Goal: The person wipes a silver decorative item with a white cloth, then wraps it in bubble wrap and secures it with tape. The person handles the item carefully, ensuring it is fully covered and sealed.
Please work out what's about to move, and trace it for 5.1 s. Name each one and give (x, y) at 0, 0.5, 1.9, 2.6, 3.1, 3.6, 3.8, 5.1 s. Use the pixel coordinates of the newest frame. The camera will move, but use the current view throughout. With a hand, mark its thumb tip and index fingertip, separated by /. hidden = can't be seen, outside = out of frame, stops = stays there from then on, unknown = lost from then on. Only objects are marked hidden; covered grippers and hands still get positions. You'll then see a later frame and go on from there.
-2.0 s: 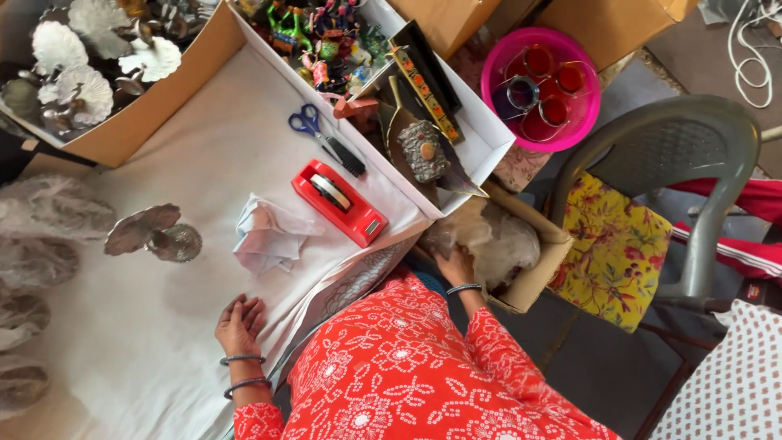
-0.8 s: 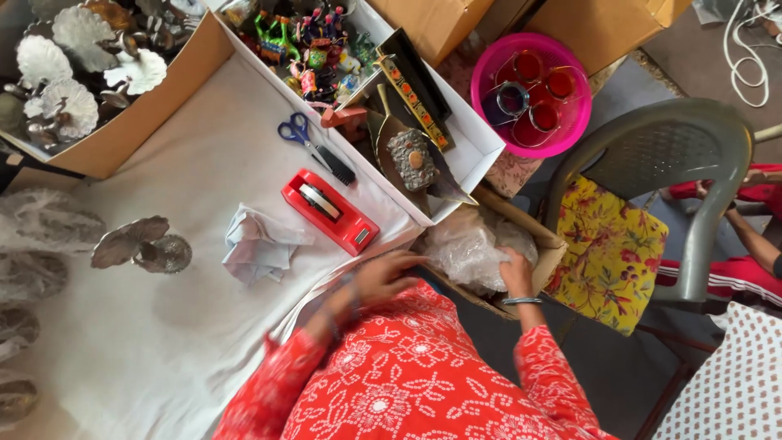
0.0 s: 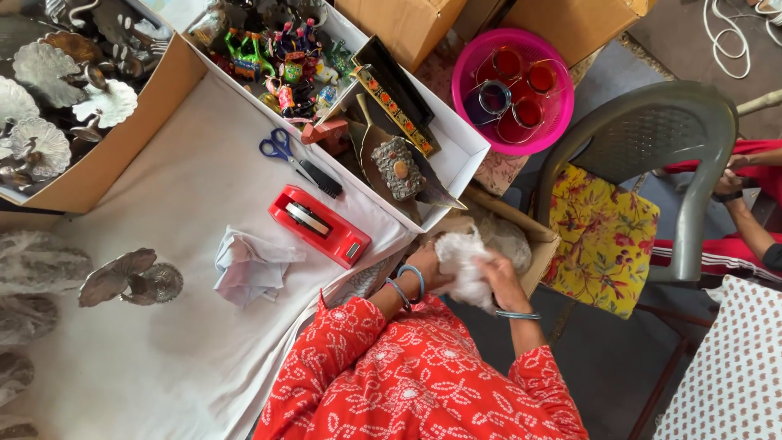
clear bubble wrap sheet: (464, 269) (433, 271) (241, 304) (183, 352) (183, 368) (226, 349) (224, 358) (204, 352)
clear bubble wrap sheet: hidden hidden (171, 277) (92, 335) (54, 433) outside outside (297, 194)
left hand: (453, 279)/(457, 244) (429, 263)/(426, 252) (240, 334)/(219, 314) (167, 380)/(164, 361) outside/(99, 439) outside (145, 418)/(138, 420) (146, 392)/(151, 379)
right hand: (484, 254)/(481, 249) (445, 253)/(452, 226) (419, 279)/(423, 276) (185, 354)/(171, 333) (197, 339)/(205, 328) (237, 304)/(246, 300) (234, 314)/(237, 295) (321, 203)/(318, 192)

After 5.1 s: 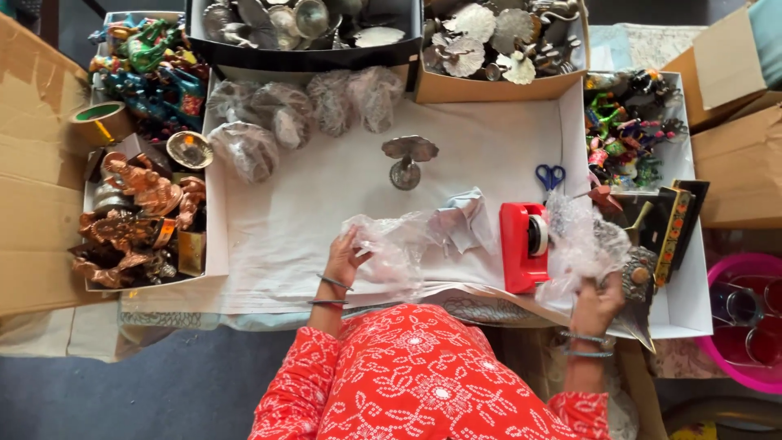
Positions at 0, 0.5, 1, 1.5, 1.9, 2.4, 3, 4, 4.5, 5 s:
clear bubble wrap sheet: (393, 248) (383, 253) (390, 255) (379, 257) (382, 252) (372, 253) (403, 237) (386, 230) (398, 228) (361, 200)
clear bubble wrap sheet: (580, 244) (544, 372) (575, 370) hidden hidden hidden hidden hidden hidden hidden
left hand: (354, 229)/(359, 226) (371, 244)/(363, 234) (375, 244)/(368, 238) (366, 248)/(358, 245) (365, 246)/(353, 244) (362, 245)/(352, 236) (363, 240)/(338, 227) (379, 252)/(368, 227) (343, 240)/(352, 244) (339, 218)/(349, 213)
right hand: (587, 268)/(597, 261) (570, 388)/(573, 380) (553, 367)/(553, 363) (544, 347)/(546, 348) (541, 361)/(547, 359) (401, 245)/(393, 230) (457, 230)/(452, 230) (397, 223)/(395, 211) (449, 213)/(450, 208) (380, 246)/(385, 193)

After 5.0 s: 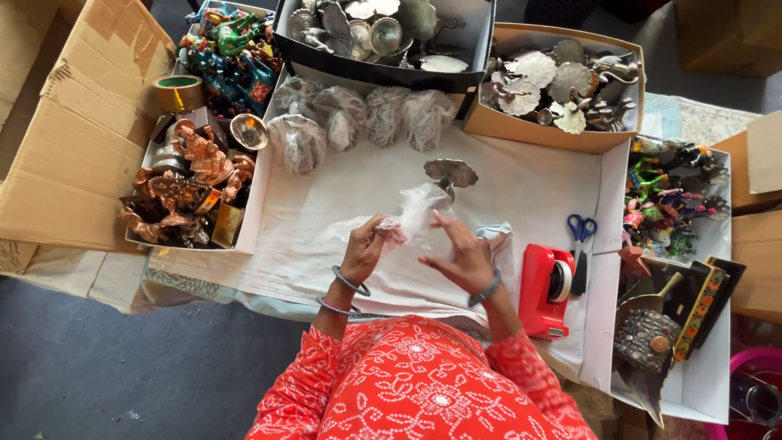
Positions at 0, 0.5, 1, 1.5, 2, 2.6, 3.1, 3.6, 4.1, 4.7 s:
clear bubble wrap sheet: (412, 214) (367, 234) (402, 244) (417, 242) (395, 225) (414, 241) (410, 263) (419, 250) (412, 246) (425, 192)
left hand: (389, 226)/(398, 224) (393, 251)/(404, 246) (397, 262)/(393, 234) (386, 235)/(390, 228) (340, 224)/(338, 193) (408, 241)/(413, 243) (370, 220)/(367, 202) (406, 244)/(405, 238) (386, 224)/(389, 225) (407, 248)/(357, 187)
right hand: (420, 262)/(436, 212) (425, 236)/(402, 190) (425, 231)/(427, 228) (460, 220)/(460, 221) (459, 223)/(459, 219) (435, 235)/(435, 215) (444, 245)/(448, 249) (453, 239)/(450, 240) (463, 234)/(454, 241) (473, 216)/(459, 224)

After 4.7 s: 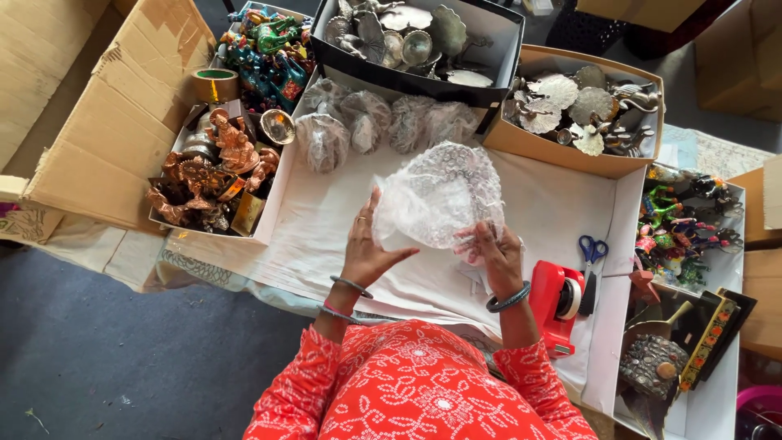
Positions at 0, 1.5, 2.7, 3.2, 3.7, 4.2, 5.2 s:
silver decorative stand with fan-shaped top: (461, 188) (461, 188) (461, 188) (461, 188) (461, 188) (458, 187) (418, 215)
clear bubble wrap sheet: (440, 198) (395, 234) (397, 248) (412, 247) (422, 245) (405, 241) (403, 250)
left hand: (418, 252)/(373, 188) (354, 233)/(350, 223) (422, 291)/(420, 257) (415, 293)/(422, 249) (425, 264)/(421, 243) (425, 290)/(433, 239) (423, 265)/(425, 246)
right hand: (485, 224)/(470, 232) (431, 255)/(426, 252) (461, 268)/(465, 259) (430, 245)/(438, 224) (436, 249)/(447, 224) (446, 203)/(462, 201) (424, 229)/(422, 229)

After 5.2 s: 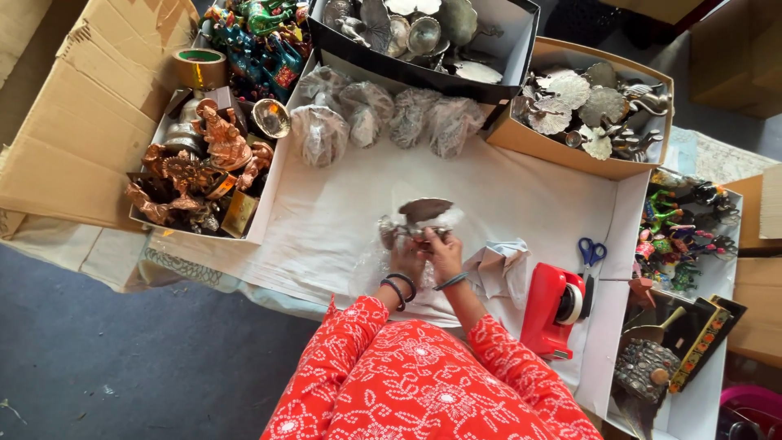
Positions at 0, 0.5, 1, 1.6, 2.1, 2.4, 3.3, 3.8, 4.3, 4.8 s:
silver decorative stand with fan-shaped top: (423, 218) (456, 239) (437, 238) (432, 236) (436, 229) (458, 222) (472, 215) (472, 215) (472, 215) (484, 219)
clear bubble wrap sheet: (403, 248) (417, 238) (404, 247) (412, 237) (415, 232) (439, 218) (438, 228) (476, 203) (469, 211) (472, 211)
left hand: (423, 263)/(426, 244) (429, 279)/(422, 245) (442, 317)/(445, 290) (430, 274)/(426, 258) (438, 255)/(435, 248) (455, 243)/(452, 239) (475, 284)/(477, 281) (451, 203)/(459, 176) (440, 190)/(444, 183) (474, 219)/(481, 211)
right hand: (428, 230)/(426, 230) (467, 248)/(466, 248) (440, 250)/(446, 251) (467, 240)/(478, 229) (472, 210)/(479, 213) (498, 201)/(500, 208) (510, 219)/(513, 215) (501, 186)/(527, 182) (510, 200)/(512, 193) (505, 205)/(502, 203)

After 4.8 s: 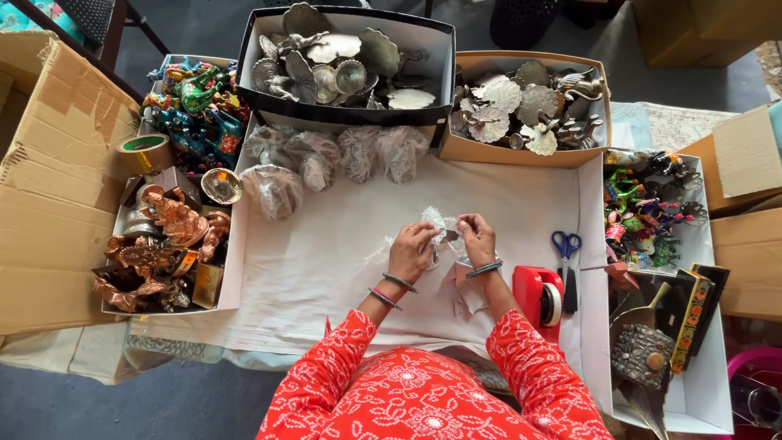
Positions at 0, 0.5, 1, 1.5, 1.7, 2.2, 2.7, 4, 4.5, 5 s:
silver decorative stand with fan-shaped top: (440, 240) (431, 246) (429, 238) (425, 241) (426, 241) (408, 244) (401, 248) (403, 253) (405, 252) (396, 252)
clear bubble wrap sheet: (430, 232) (433, 232) (441, 225) (438, 226) (435, 228) (418, 234) (413, 237) (412, 262) (393, 264) (378, 257)
left hand: (431, 241)/(436, 232) (412, 215)/(410, 206) (426, 233)/(429, 223) (415, 230)/(417, 229) (413, 229)/(415, 231) (402, 228)/(402, 235) (400, 236)/(402, 237) (405, 236)/(404, 233) (397, 239)/(401, 233) (371, 219)/(363, 202)
right hand: (462, 220)/(459, 219) (465, 220)/(462, 218) (428, 267)/(436, 248) (450, 269)/(450, 257) (426, 270)/(433, 254) (465, 259)/(467, 261) (451, 226)/(462, 216) (438, 280)/(440, 270) (412, 242)/(416, 226) (407, 241)/(407, 235)

